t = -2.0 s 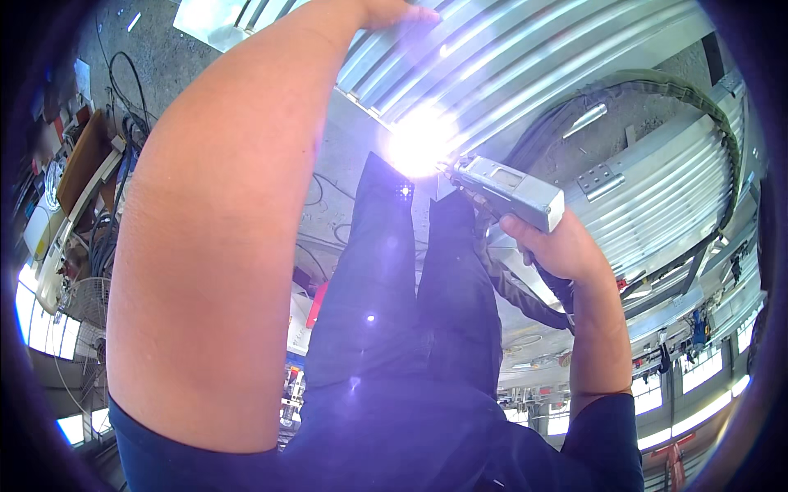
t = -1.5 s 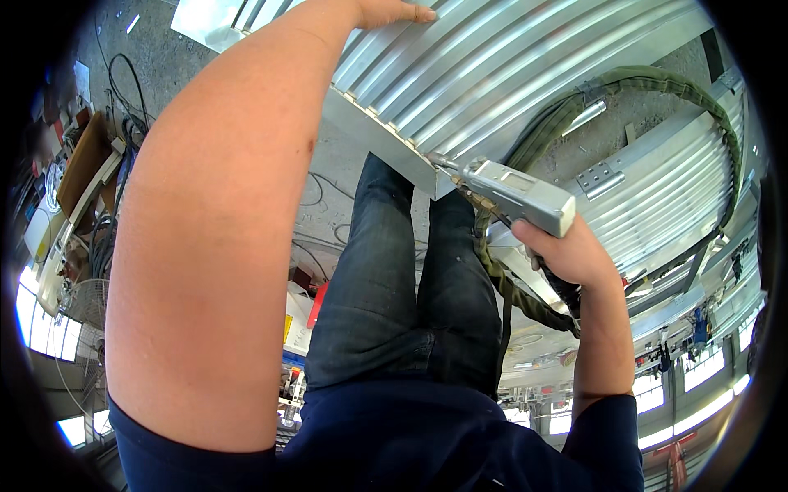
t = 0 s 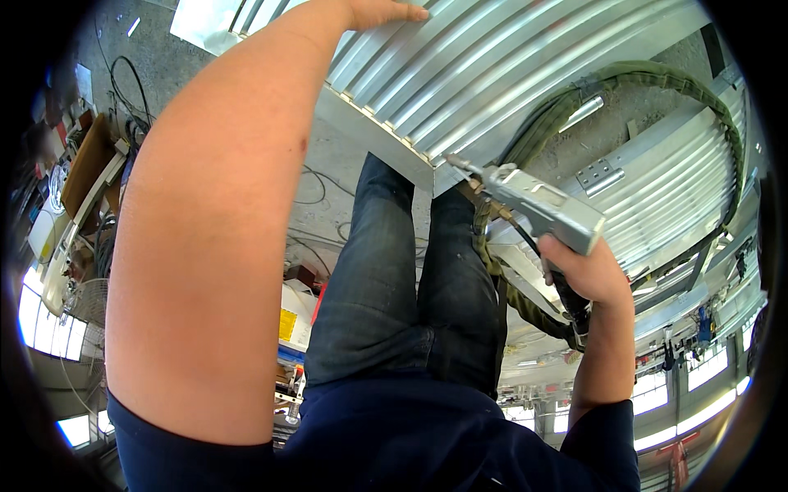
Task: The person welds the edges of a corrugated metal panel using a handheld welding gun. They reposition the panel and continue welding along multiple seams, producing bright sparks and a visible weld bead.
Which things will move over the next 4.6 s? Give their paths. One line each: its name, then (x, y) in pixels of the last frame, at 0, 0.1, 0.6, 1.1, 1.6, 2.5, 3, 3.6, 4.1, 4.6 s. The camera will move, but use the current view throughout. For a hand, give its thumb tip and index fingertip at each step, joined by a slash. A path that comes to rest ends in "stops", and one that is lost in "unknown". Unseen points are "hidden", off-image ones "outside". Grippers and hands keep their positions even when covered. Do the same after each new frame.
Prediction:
silver handheld welding gun: (542, 209) (564, 208) (535, 250) (398, 246) (213, 266) (388, 102) (448, 100) (443, 111) (441, 113) (435, 112)
left hand: (416, 15)/outside (412, 17)/outside (411, 23)/outside (448, 17)/outside (465, 5)/outside outside outside unknown
right hand: (537, 239)/(538, 226) (558, 241)/(554, 234) (514, 286)/(514, 270) (357, 273)/(375, 255) (185, 298)/(223, 271) (326, 60)/(366, 97) (407, 56)/(415, 79) (402, 73)/(409, 92) (400, 77)/(404, 94) (398, 81)/(393, 93)

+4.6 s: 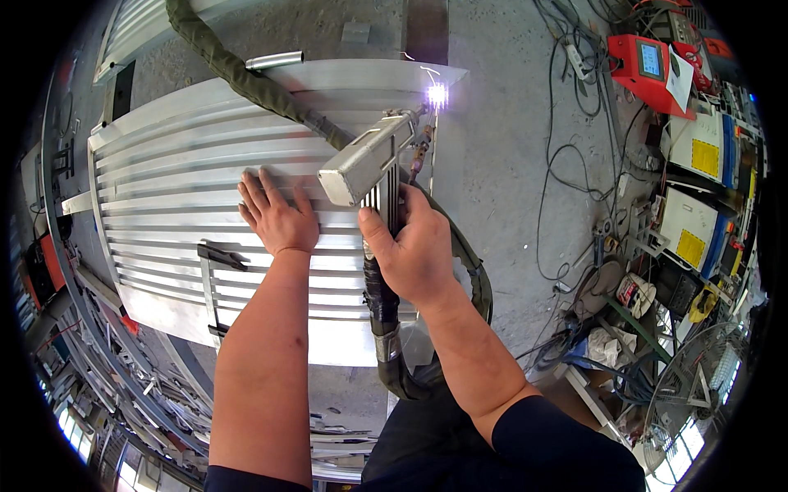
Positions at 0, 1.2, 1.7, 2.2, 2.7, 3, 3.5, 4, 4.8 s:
silver handheld welding gun: (372, 162) (373, 160) (372, 169) (372, 170) (375, 167) (373, 167) (363, 181) (373, 167) (375, 164)
right hand: (364, 214)/(385, 199) (366, 213)/(382, 194) (366, 220)/(388, 202) (367, 221)/(388, 204) (370, 222)/(389, 204) (368, 219)/(387, 203) (358, 235)/(376, 206) (369, 218)/(386, 194) (370, 212)/(389, 199)

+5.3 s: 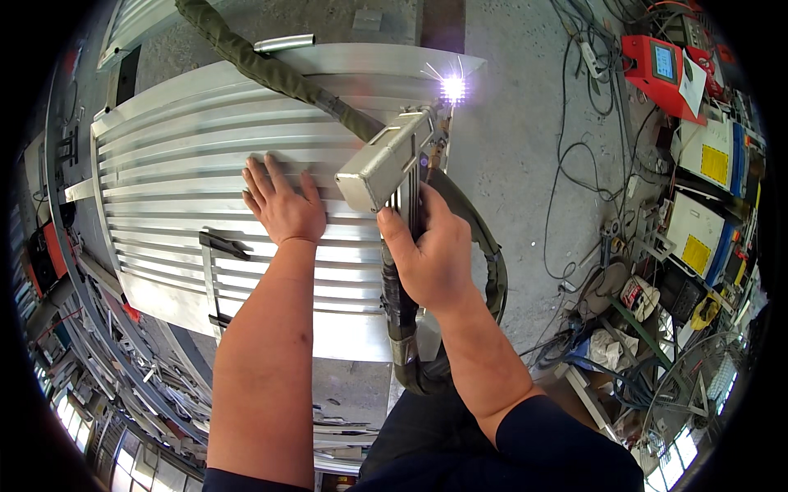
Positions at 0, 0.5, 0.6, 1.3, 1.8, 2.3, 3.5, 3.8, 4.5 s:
silver handheld welding gun: (389, 160) (388, 150) (390, 149) (398, 153) (391, 158) (400, 149) (513, 225) (507, 224) (488, 241)
right hand: (382, 215)/(401, 193) (381, 201)/(398, 182) (382, 200)/(398, 185) (390, 202)/(407, 192) (386, 210)/(397, 190) (393, 197)/(406, 191) (497, 263)/(491, 227) (490, 262)/(486, 232) (475, 276)/(470, 257)

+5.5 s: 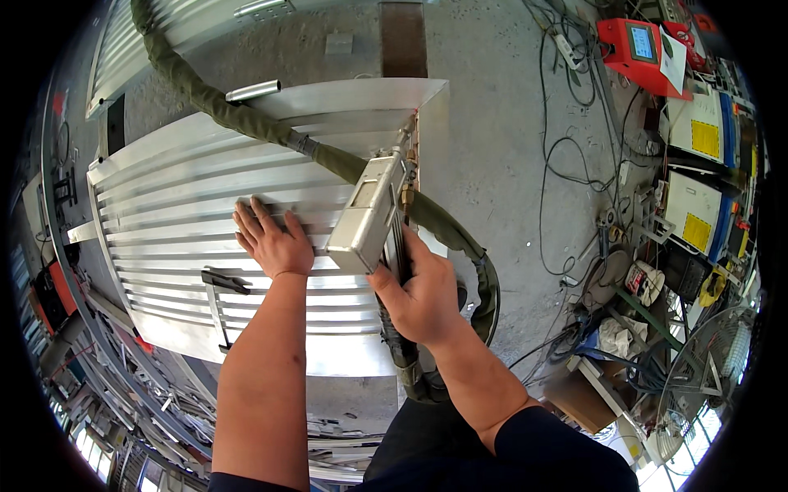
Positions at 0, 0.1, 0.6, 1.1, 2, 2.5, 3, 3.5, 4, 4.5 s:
silver handheld welding gun: (374, 213) (374, 207) (378, 204) (384, 207) (364, 225) (375, 200) (374, 194) (373, 207) (374, 205) (547, 223)
right hand: (366, 268)/(389, 228) (369, 259)/(389, 223) (377, 255)/(395, 223) (385, 259)/(404, 224) (370, 279)/(391, 235) (375, 251)/(389, 227) (371, 244)/(389, 228) (370, 260)/(387, 234) (372, 260)/(388, 226) (527, 295)/(527, 247)

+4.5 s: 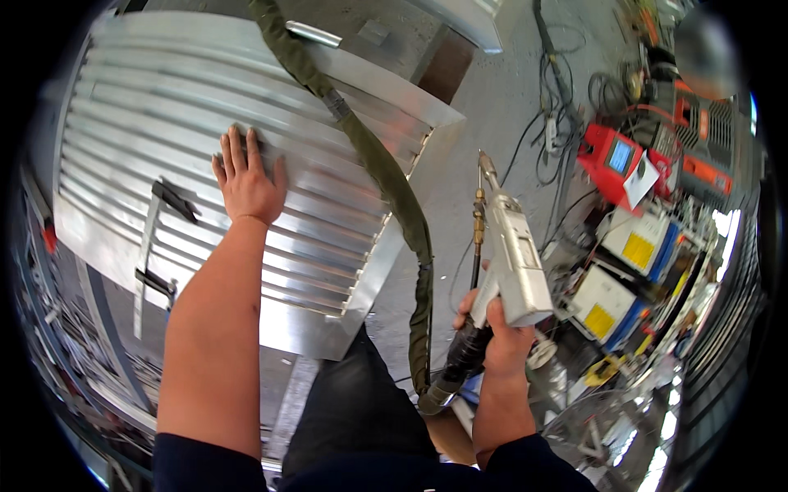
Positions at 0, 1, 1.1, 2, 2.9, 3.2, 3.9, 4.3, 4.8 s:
silver handheld welding gun: (512, 256) hidden hidden (326, 79) (351, 107) (350, 107) (350, 112) (343, 115) (340, 124)
left hand: (276, 158)/(249, 128) (286, 158)/(260, 127) (286, 158)/(259, 127) (283, 201)/(257, 243) unknown

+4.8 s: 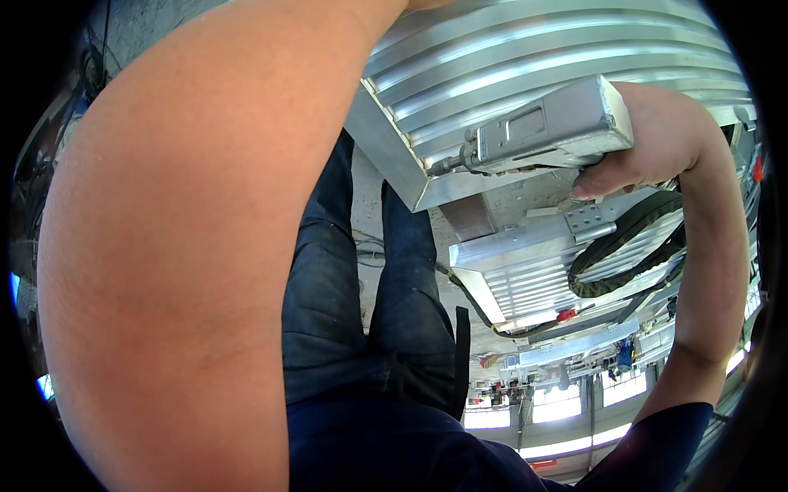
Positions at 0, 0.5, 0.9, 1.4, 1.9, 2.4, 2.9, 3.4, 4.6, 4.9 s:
silver handheld welding gun: (548, 132) (542, 133) (543, 135) (540, 136) (550, 132) (553, 127) (544, 139) (550, 144) (552, 150) (549, 153)
right hand: (588, 193)/(568, 144) (582, 193)/(558, 144) (587, 202)/(561, 147) (583, 198)/(558, 147) (594, 198)/(570, 142) (598, 194)/(570, 133) (588, 192)/(568, 143) (591, 200)/(567, 140) (593, 206)/(572, 141) (589, 211)/(573, 141)

